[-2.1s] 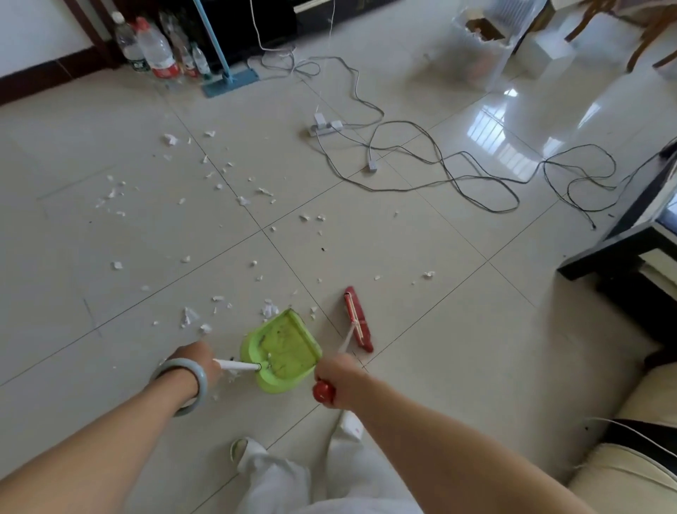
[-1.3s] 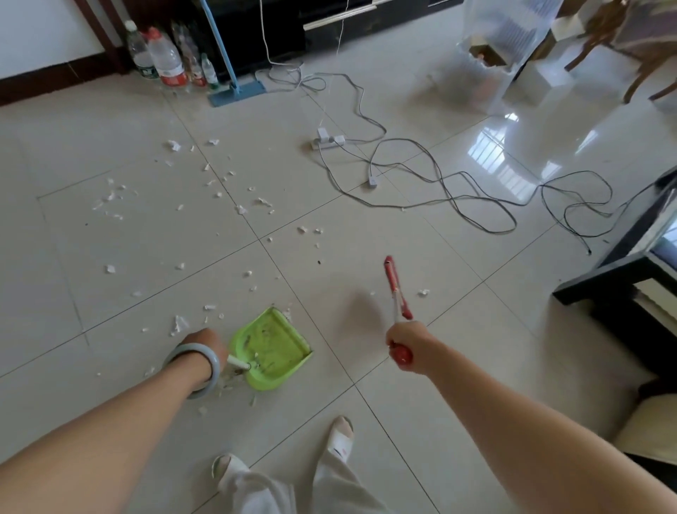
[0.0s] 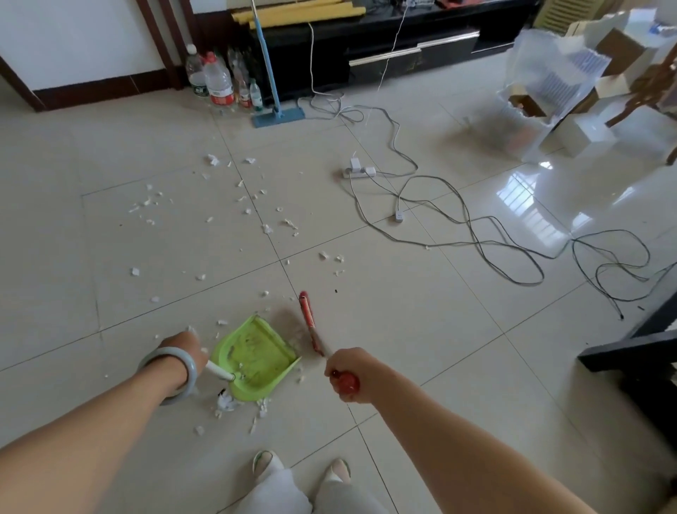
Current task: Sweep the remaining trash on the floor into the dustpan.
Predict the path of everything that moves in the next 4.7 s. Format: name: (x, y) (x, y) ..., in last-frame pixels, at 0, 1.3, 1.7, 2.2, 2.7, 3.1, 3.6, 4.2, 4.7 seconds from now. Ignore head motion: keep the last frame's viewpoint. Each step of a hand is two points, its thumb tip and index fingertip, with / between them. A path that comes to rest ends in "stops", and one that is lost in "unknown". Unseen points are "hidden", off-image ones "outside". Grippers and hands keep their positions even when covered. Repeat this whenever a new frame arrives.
green dustpan with white handle: (255, 359) (337, 263) (297, 279) (244, 335) (176, 410) (185, 410) (248, 363) (186, 421) outside
red broom with metal handle: (315, 334) (425, 219) (365, 218) (291, 261) (219, 330) (260, 298) (344, 272) (245, 368) (137, 439)
pile of white paper scraps: (235, 405) (235, 405) (235, 405) (235, 405) (235, 405) (235, 405) (235, 405) (235, 405) (133, 451)
left hand: (198, 353)/(188, 357) (282, 279)/(278, 286) (250, 304)/(246, 313) (186, 378)/(180, 392) (113, 464)/(114, 481) (140, 454)/(136, 473) (186, 415)/(187, 435) (107, 499)/outside outside
right hand: (330, 379)/(332, 371) (411, 244)/(414, 240) (377, 256)/(377, 251) (312, 308)/(311, 304) (258, 378)/(252, 378) (310, 332)/(302, 333) (377, 298)/(373, 298) (259, 424)/(251, 420) (175, 491)/(166, 483)

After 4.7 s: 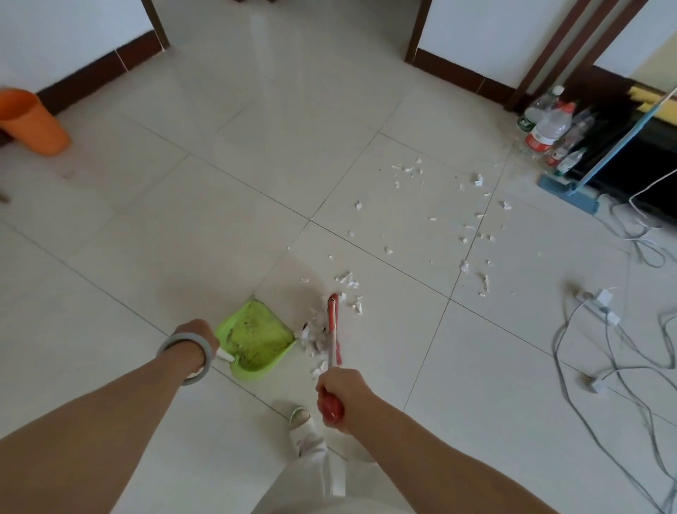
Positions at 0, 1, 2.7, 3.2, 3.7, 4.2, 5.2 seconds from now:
green dustpan with white handle: (255, 339) (281, 306) (219, 465) (205, 493) (275, 442) (318, 374) (326, 508)
red broom with metal handle: (333, 339) (348, 264) (275, 358) (246, 368) (336, 322) (388, 258) (351, 418)
pile of white paper scraps: (315, 337) (326, 294) (296, 382) (296, 382) (333, 354) (350, 328) (344, 436)
left hand: (208, 338)/(200, 347) (224, 312)/(220, 324) outside outside (219, 508)/(222, 505) (263, 447)/(264, 456) outside
right hand: (323, 398)/(321, 384) (371, 307)/(364, 302) (367, 361)/(362, 365) (338, 345)/(328, 345) (434, 260)/(417, 278) (436, 268)/(433, 270) (453, 453)/(428, 439)

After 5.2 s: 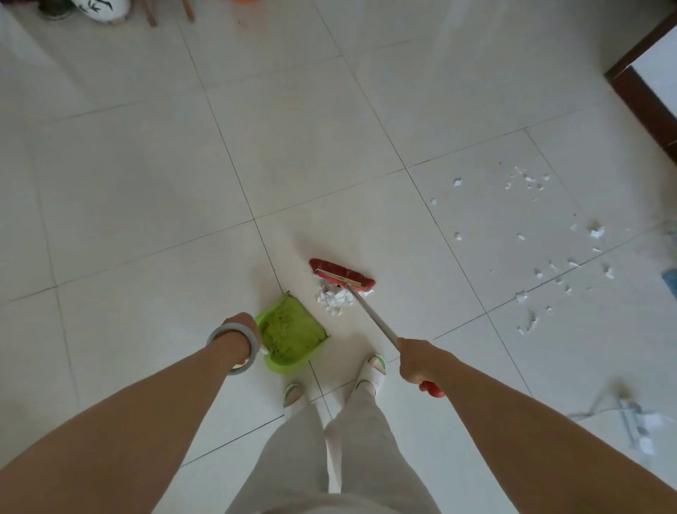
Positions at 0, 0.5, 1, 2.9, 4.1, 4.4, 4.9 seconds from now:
green dustpan with white handle: (290, 334) (293, 333) (295, 332) (247, 365) (215, 481) (210, 487) outside
red broom with metal handle: (350, 288) (316, 310) (364, 304) (261, 341) (225, 473) (266, 439) (254, 488)
pile of white paper scraps: (335, 298) (314, 316) (307, 325) (258, 352) (228, 450) (224, 457) (209, 488)
right hand: (415, 365)/(401, 349) (413, 407)/(382, 390) (447, 403)/(425, 382) (369, 435)/(348, 420) outside outside outside

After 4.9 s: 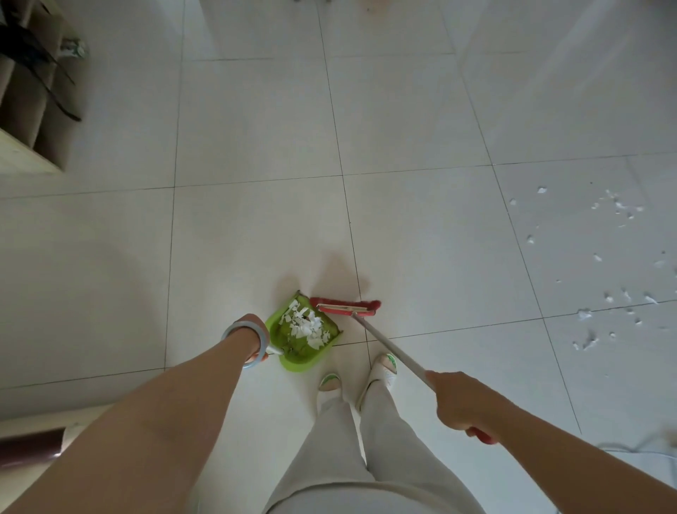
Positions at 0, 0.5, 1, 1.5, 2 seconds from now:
red broom with metal handle: (357, 317) (373, 325) (361, 303) (356, 300) (363, 324)
left hand: (265, 352)/(250, 351) (274, 346)/(253, 345) (271, 347)/(251, 342) (268, 350)/(250, 349) (266, 340)/(262, 338)
right hand: (452, 397)/(429, 375) (431, 417)/(421, 389) (436, 398)/(420, 369) (420, 395)/(407, 359) (466, 426)/(445, 415)

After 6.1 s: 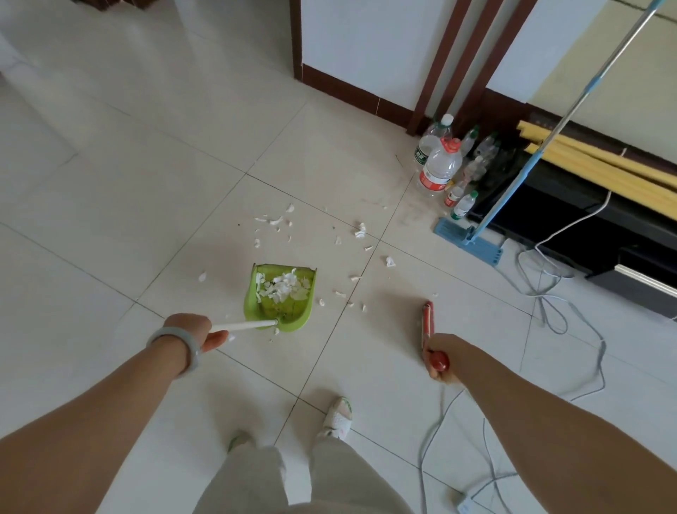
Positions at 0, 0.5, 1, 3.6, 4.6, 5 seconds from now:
green dustpan with white handle: hidden (249, 283) (230, 251) (257, 223) (235, 187) (252, 157)
red broom with metal handle: (428, 329) (326, 285) (322, 241) (321, 171) (284, 147) (322, 111)
pile of white paper scraps: hidden (251, 272) (233, 241) (255, 214) (232, 179) (249, 150)
scattered white paper scraps: (341, 278) (311, 281) (289, 290) stops
right hand: (428, 359)/(424, 349) (318, 329)/(316, 320) (339, 290)/(336, 285) (369, 196)/(365, 195) (331, 154)/(328, 153) (365, 128)/(362, 135)

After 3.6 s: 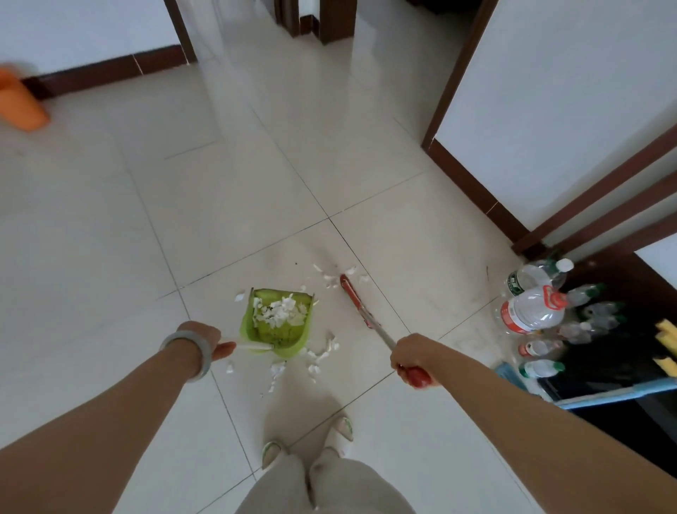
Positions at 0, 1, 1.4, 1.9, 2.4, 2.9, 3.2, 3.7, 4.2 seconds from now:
green dustpan with white handle: (277, 321) (275, 277) (309, 252) (365, 232) (352, 215) (303, 216) (286, 229) (237, 293) (238, 267)
red broom with metal handle: (364, 311) (343, 260) (407, 230) (488, 232) (440, 199) (361, 174) (326, 197) (307, 266) (326, 201)
pile of white paper scraps: (280, 311) (276, 267) (310, 242) (367, 223) (352, 208) (302, 208) (284, 221) (235, 283) (237, 259)
scattered white paper scraps: (314, 358) (314, 358) (314, 358) (314, 358) (314, 358) (314, 358) (314, 358) (291, 308) (288, 294)
left hand: (222, 346)/(207, 347) (242, 297)/(222, 312) (283, 267)/(262, 278) (333, 247)/(314, 255) (328, 229)/(307, 238) (277, 240)/(264, 249) (260, 254)/(242, 266) (206, 328)/(187, 348) (210, 295)/(193, 314)
right hand: (401, 369)/(397, 367) (388, 290)/(385, 289) (444, 272)/(438, 276) (502, 266)/(500, 267) (433, 227)/(428, 224) (369, 203)/(362, 205) (365, 227)/(364, 229) (379, 269)/(372, 276) (353, 224)/(349, 226)

